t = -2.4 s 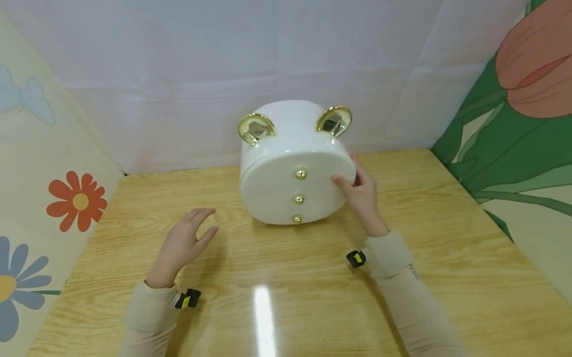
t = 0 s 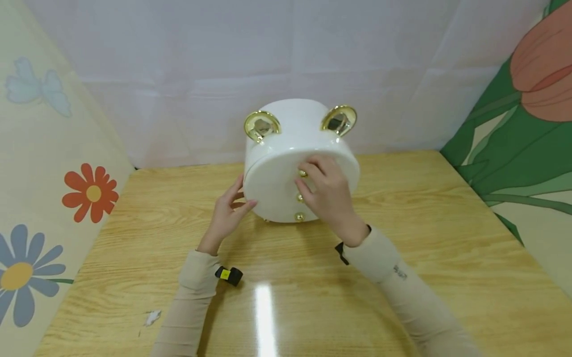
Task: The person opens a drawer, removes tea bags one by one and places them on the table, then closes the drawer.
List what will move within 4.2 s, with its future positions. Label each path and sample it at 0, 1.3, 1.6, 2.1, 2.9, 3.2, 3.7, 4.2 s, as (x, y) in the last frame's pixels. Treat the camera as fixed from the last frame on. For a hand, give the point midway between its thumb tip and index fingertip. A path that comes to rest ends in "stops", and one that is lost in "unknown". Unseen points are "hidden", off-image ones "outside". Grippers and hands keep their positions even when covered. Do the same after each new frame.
white drawer with gold knob: hidden (300, 168) (302, 169) (303, 174) (305, 182) (306, 184) (307, 188) (309, 192)

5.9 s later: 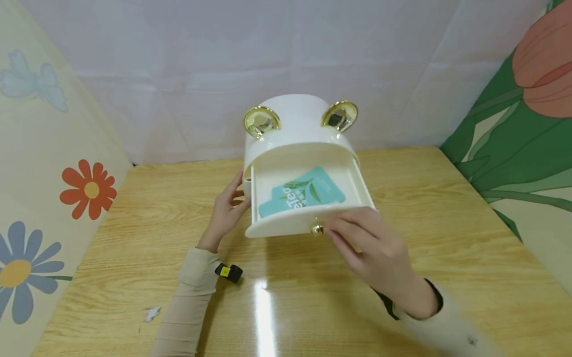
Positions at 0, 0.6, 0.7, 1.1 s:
right hand: (339, 229) (350, 194) (349, 194) (334, 194)

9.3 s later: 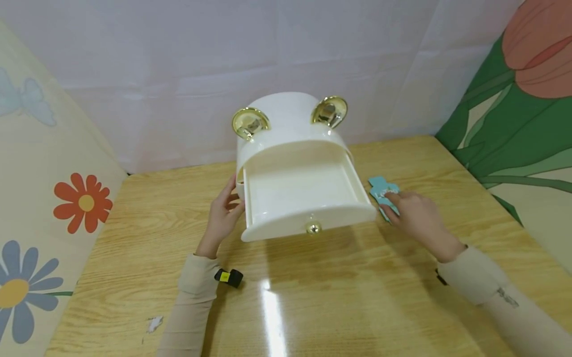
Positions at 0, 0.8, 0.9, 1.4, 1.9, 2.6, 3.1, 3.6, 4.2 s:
white drawer with gold knob: (306, 196) (306, 196) (306, 196) (306, 196) (306, 196) (305, 195) (304, 188) (302, 183) (300, 176)
right hand: (395, 202) (404, 220) (402, 222) (373, 231) (342, 237) (327, 233) (322, 219) (320, 207) (316, 194)

